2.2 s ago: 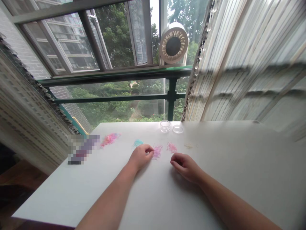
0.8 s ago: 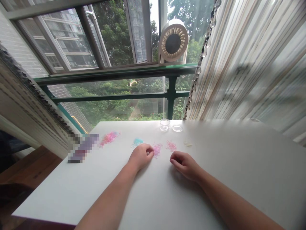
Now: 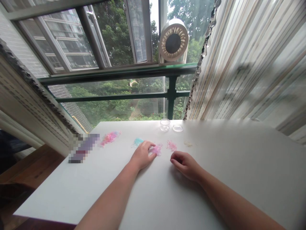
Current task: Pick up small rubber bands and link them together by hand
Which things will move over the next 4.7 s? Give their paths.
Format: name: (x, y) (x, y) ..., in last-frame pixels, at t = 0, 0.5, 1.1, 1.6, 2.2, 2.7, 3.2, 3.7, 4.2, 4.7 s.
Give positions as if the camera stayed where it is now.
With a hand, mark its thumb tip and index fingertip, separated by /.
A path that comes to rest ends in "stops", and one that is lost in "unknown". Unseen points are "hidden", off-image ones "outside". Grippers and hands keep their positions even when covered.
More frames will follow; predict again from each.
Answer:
left hand: (155, 154)/(156, 147) (156, 153)/(156, 145) (157, 155)/(157, 145) (159, 152)/(158, 140) (155, 154)/(153, 142) (152, 152)/(153, 144) (150, 152)/(152, 145) (131, 147)/(128, 141) (127, 146)/(119, 142) (124, 144)/(117, 141)

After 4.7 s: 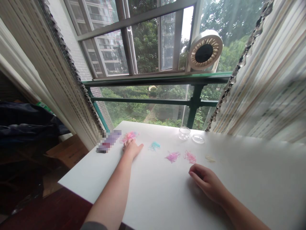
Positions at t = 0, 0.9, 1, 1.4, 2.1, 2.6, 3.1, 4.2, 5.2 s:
small purple rubber band: hidden hidden hidden (137, 133) (134, 133) (136, 133) (171, 158) (189, 171) (190, 169)
left hand: (142, 145)/(135, 140) (141, 136)/(138, 133) (140, 135)/(138, 133) (139, 136)/(136, 132) (135, 133)/(133, 133) (136, 133)/(135, 133) (170, 158)/(172, 157) (190, 175)/(188, 171) (187, 173)/(190, 170)

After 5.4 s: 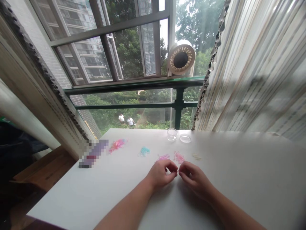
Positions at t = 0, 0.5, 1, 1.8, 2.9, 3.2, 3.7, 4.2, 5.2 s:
left hand: (176, 174)/(178, 172) (175, 171)/(176, 169) (176, 171)/(176, 172) (173, 166)/(173, 166) (176, 173)/(179, 174) (179, 177)/(179, 174) (177, 171)/(177, 169) (174, 167)/(174, 166) (177, 172)/(178, 172)

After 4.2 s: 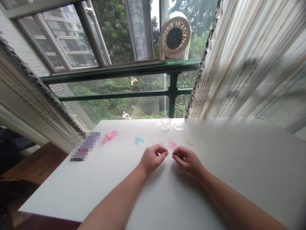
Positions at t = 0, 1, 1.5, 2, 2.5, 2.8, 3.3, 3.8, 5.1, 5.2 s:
small purple rubber band: (170, 154) (171, 157) (171, 157) (166, 154) (155, 146) hidden hidden hidden hidden hidden
small pink rubber band: hidden hidden hidden hidden hidden hidden hidden hidden (121, 146) (132, 144)
left hand: (167, 153)/(168, 153) (170, 158)/(171, 158) (170, 158)/(171, 158) (163, 154)/(166, 155) (153, 147)/(155, 147) (153, 148)/(156, 146) (142, 142)/(145, 139) (113, 154)/(110, 150) (121, 147)/(120, 146) (133, 145)/(131, 144)
right hand: (174, 157)/(174, 157) (172, 158)/(173, 161) (172, 158)/(173, 162) (173, 157)/(174, 161) (173, 158)/(175, 161) (174, 158)/(175, 162) stops

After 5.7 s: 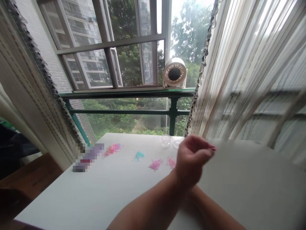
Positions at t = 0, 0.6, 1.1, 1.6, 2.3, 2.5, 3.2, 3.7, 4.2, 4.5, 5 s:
small pink rubber band: (214, 149) (180, 167) (169, 173) (170, 175) (169, 173) (169, 172) (167, 169) (165, 168) (171, 167) hidden hidden
left hand: (213, 153)/(207, 148) (178, 167)/(181, 167) (164, 175)/(167, 174) (167, 177)/(168, 176) (166, 173)/(167, 173) (166, 172)/(167, 172) (160, 167)/(161, 167) (155, 165)/(156, 165) (169, 169)/(171, 169) (159, 163)/(161, 162) (158, 163)/(160, 163)

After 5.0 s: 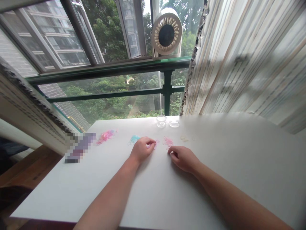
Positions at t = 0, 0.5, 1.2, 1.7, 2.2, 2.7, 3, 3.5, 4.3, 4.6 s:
left hand: (154, 144)/(156, 144) (148, 140)/(149, 140) (146, 139)/(147, 139) (145, 138)/(145, 139) (144, 137)/(144, 138) (143, 138)/(144, 139) (144, 139)/(145, 139) (144, 138)/(145, 139) (146, 139)/(147, 140) (140, 141)/(140, 138)
right hand: (173, 155)/(168, 155) (175, 156)/(172, 156) (174, 156)/(172, 158) (174, 157)/(173, 159) (173, 156)/(171, 158) (173, 156)/(171, 157) (173, 155)/(172, 157) (173, 157)/(172, 158) stops

